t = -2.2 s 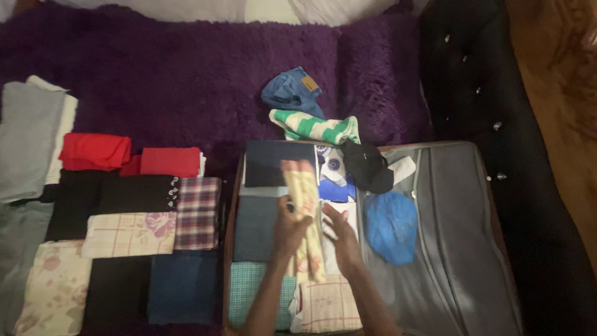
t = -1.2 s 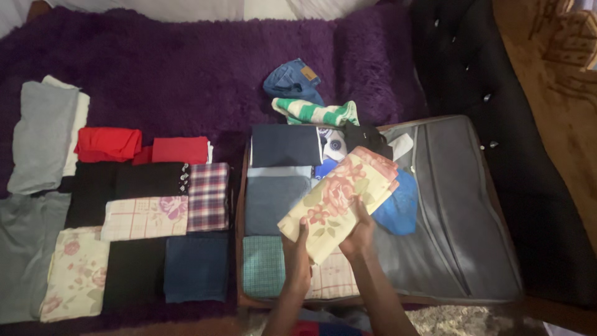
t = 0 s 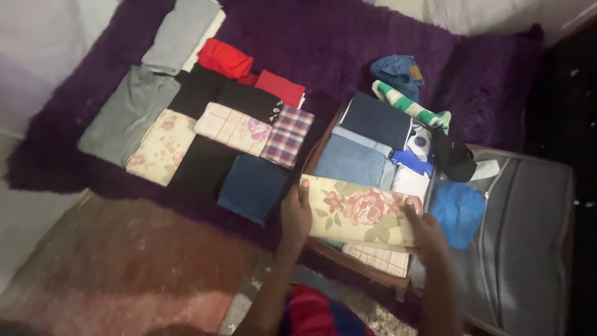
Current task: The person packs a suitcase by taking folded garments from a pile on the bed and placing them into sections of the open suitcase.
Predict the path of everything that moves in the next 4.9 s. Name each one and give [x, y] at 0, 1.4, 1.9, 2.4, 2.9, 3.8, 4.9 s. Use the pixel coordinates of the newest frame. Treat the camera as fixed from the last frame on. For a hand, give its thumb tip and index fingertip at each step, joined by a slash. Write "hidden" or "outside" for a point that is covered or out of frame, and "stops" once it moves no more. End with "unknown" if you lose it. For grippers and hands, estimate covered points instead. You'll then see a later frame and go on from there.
folded cream cloth with large pink roses: [360, 213] [237, 211] [198, 181] [210, 139] [232, 114] [232, 108] [223, 112]
left hand: [306, 183]/[306, 183] [159, 193]/[168, 195] [112, 151]/[128, 155] [145, 99]/[154, 111] [186, 64]/[191, 74] [214, 89]/[213, 71] [172, 77]/[199, 73]
right hand: [409, 205]/[404, 220] [279, 190]/[282, 194] [231, 164]/[237, 167] [247, 123]/[248, 129] [268, 104]/[268, 120] [228, 109]/[249, 99] [282, 141]/[276, 114]

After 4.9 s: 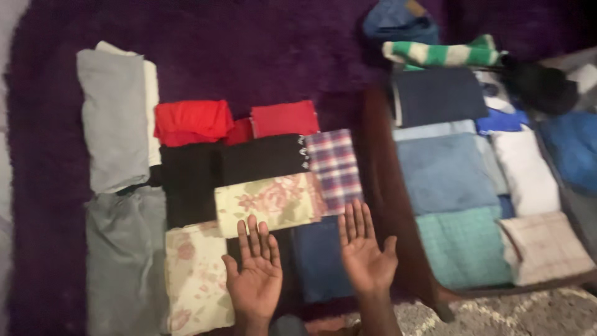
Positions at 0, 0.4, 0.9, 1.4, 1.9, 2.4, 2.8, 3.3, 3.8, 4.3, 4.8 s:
folded cream cloth with pink checks: [546, 247] [546, 247] [546, 247] [546, 247] [546, 247] [546, 247] [538, 257] [564, 256] outside outside outside
left hand: [219, 252]/[244, 220] [330, 299]/[353, 266] outside outside [486, 259]/[500, 255] [503, 223]/[493, 221] [515, 242]/[497, 226] [528, 262]/[514, 241] [555, 283]/[541, 257] [575, 271]/[544, 261] [557, 316]/[528, 308]
right hand: [397, 234]/[362, 204] [504, 307]/[469, 266] outside/[567, 333] outside outside outside outside/[596, 243] [580, 244]/[566, 220] outside outside outside

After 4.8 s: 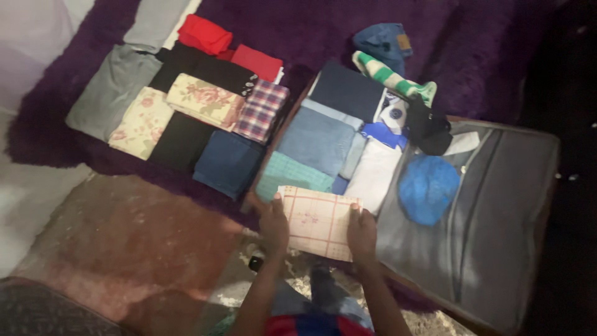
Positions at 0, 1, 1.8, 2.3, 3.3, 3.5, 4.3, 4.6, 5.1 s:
folded cream cloth with pink checks: [319, 222] [191, 219] [153, 140] [156, 110] [126, 69] [131, 70] [164, 59] [172, 60] [166, 51]
left hand: [277, 196]/[280, 201] [142, 213]/[159, 216] [105, 138]/[121, 142] [107, 98]/[126, 112] [86, 45]/[99, 50] [87, 40]/[104, 46] [145, 36]/[152, 36] [152, 34]/[155, 34] [146, 32]/[138, 15]
right hand: [356, 205]/[356, 212] [215, 187]/[228, 192] [165, 109]/[173, 109] [168, 82]/[177, 91] [136, 48]/[148, 54] [152, 58]/[161, 61] [171, 70]/[174, 74] [168, 73]/[171, 77] [154, 47]/[159, 57]

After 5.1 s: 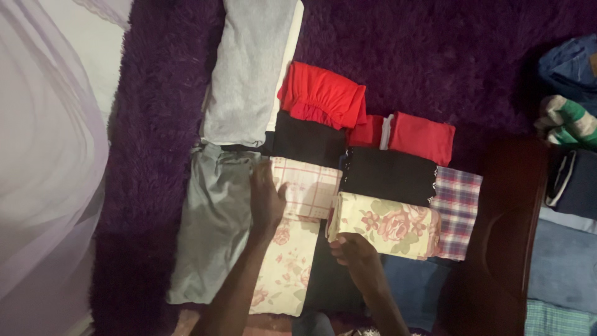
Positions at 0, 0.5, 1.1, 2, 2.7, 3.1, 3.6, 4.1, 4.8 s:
folded cream cloth with pink checks: [303, 189] [296, 201] stops
left hand: [286, 184]/[268, 160] [298, 201]/[272, 172] [295, 225]/[262, 207] outside outside outside outside outside/[572, 333] outside/[585, 326]
right hand: [344, 240]/[339, 239] [345, 246]/[339, 244] [393, 274]/[371, 268] outside outside outside outside outside outside

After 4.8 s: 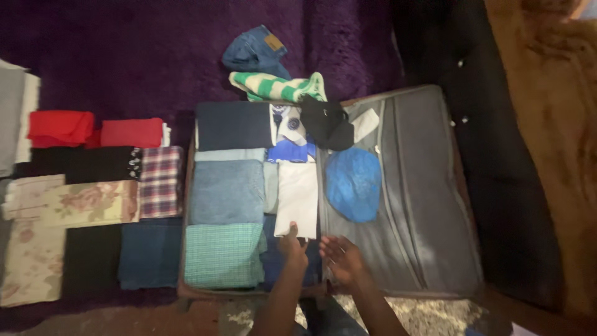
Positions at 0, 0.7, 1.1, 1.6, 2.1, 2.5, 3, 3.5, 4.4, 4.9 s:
folded white garment: [298, 200] [291, 244] [285, 254] [231, 278] outside [109, 334] [94, 288] [60, 240] [92, 159] [78, 153]
left hand: [294, 220]/[292, 223] [278, 265]/[278, 263] [268, 276]/[268, 269] [201, 318]/[202, 303] outside outside/[77, 334] [26, 298]/[51, 296] outside/[10, 248] [41, 145]/[48, 155] [28, 143]/[14, 138]
right hand: [340, 238]/[331, 238] [309, 224]/[292, 229] [304, 228]/[287, 231] [275, 241]/[260, 236] [192, 308]/[183, 297] [120, 327]/[132, 302] [114, 258]/[121, 252] [91, 215]/[101, 213] [120, 147]/[127, 155] [104, 151]/[124, 139]

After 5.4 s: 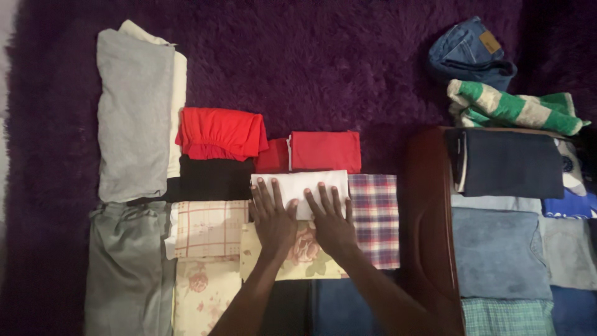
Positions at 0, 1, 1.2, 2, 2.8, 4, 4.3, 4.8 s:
folded white garment: [299, 194] [286, 195] stops
folded blue and white patterned garment: [572, 183] [572, 183] [572, 183] [572, 183] [572, 183] [564, 174] [565, 171] [567, 210]
left hand: [296, 201]/[272, 180] outside outside outside [547, 252]/[542, 241] [529, 188]/[524, 192] [533, 186]/[524, 189] [534, 225]/[518, 225]
right hand: [315, 221]/[308, 190] outside outside outside outside outside outside outside/[587, 254]

